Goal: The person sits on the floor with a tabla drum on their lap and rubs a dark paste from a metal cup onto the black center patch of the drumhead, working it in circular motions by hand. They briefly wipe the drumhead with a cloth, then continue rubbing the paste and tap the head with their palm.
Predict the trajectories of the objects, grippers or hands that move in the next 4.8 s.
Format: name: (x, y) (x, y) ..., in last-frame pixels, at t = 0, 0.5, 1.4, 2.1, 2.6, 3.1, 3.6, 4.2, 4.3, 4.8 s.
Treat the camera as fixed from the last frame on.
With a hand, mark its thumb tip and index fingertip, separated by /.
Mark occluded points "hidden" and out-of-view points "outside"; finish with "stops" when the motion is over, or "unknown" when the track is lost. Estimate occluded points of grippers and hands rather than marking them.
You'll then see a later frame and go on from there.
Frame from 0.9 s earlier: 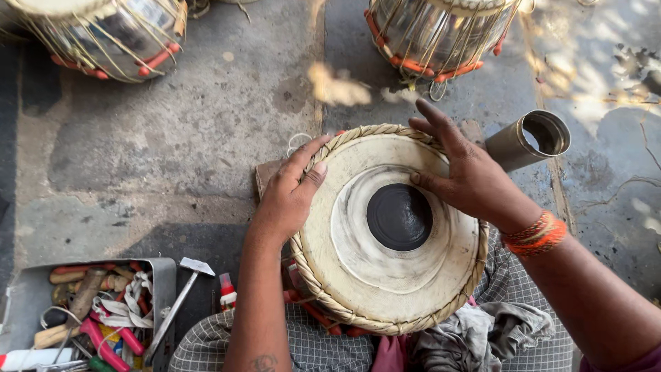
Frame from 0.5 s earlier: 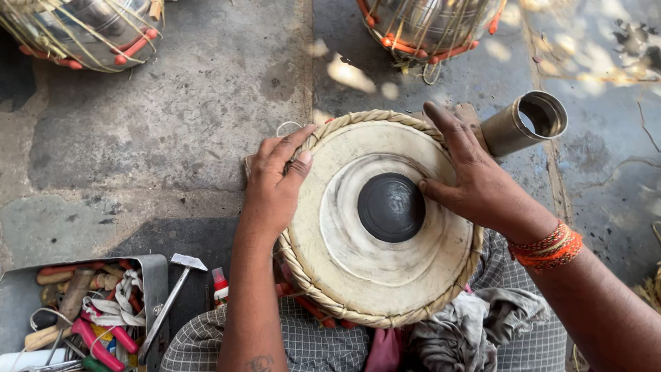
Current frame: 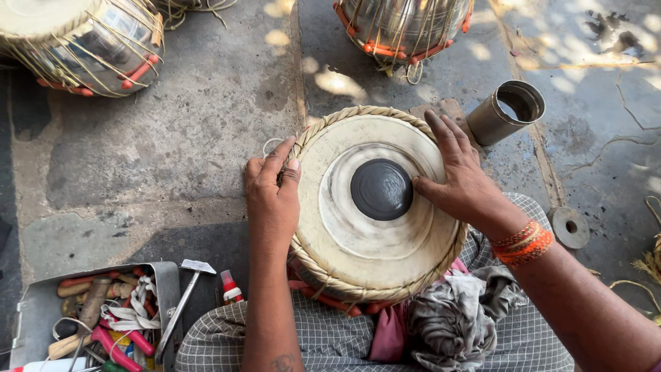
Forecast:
tabla drum with cream head and black center: (376, 207) (372, 203) (371, 210) (374, 209) (373, 209) (373, 207) (368, 206) (361, 209) (357, 204) (339, 204)
left hand: (297, 163)/(291, 141) (272, 175)/(265, 177) (293, 158)/(292, 137) (291, 164)/(288, 147) (286, 173)/(283, 152) (290, 173)/(287, 152) (284, 168)/(251, 151) (414, 217)/(395, 147) (446, 274)/(441, 198) (374, 206)/(329, 160)
right hand: (417, 185)/(430, 112) (416, 158)/(445, 98) (393, 170)/(389, 94) (404, 181)/(410, 108) (397, 186)/(405, 110) (409, 194)/(433, 117) (482, 200)/(474, 185) (427, 262)/(446, 191) (441, 247)/(454, 181) (495, 196)/(482, 177)

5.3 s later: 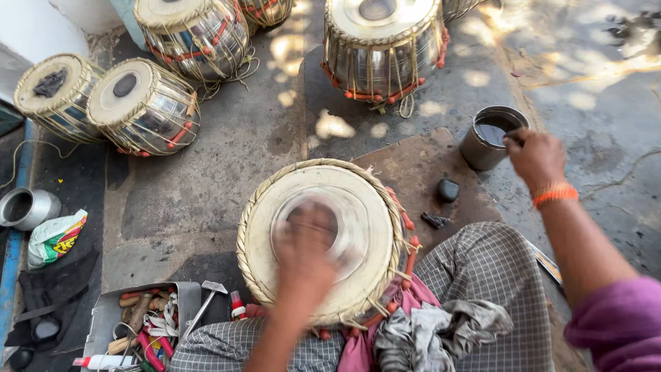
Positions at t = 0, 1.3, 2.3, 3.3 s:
tabla drum with cream head and black center: (324, 246) (328, 239) (322, 231) (320, 232)
crumpled grey cloth: (438, 333) (419, 345) (410, 345) (413, 347)
left hand: (357, 253)/(321, 213) (352, 247)/(300, 206) (339, 195)/(318, 158) (350, 261)/(347, 213)
right hand: (495, 129)/(496, 124) (422, 350)/(406, 333) outside/(399, 360) (436, 181)/(456, 164)

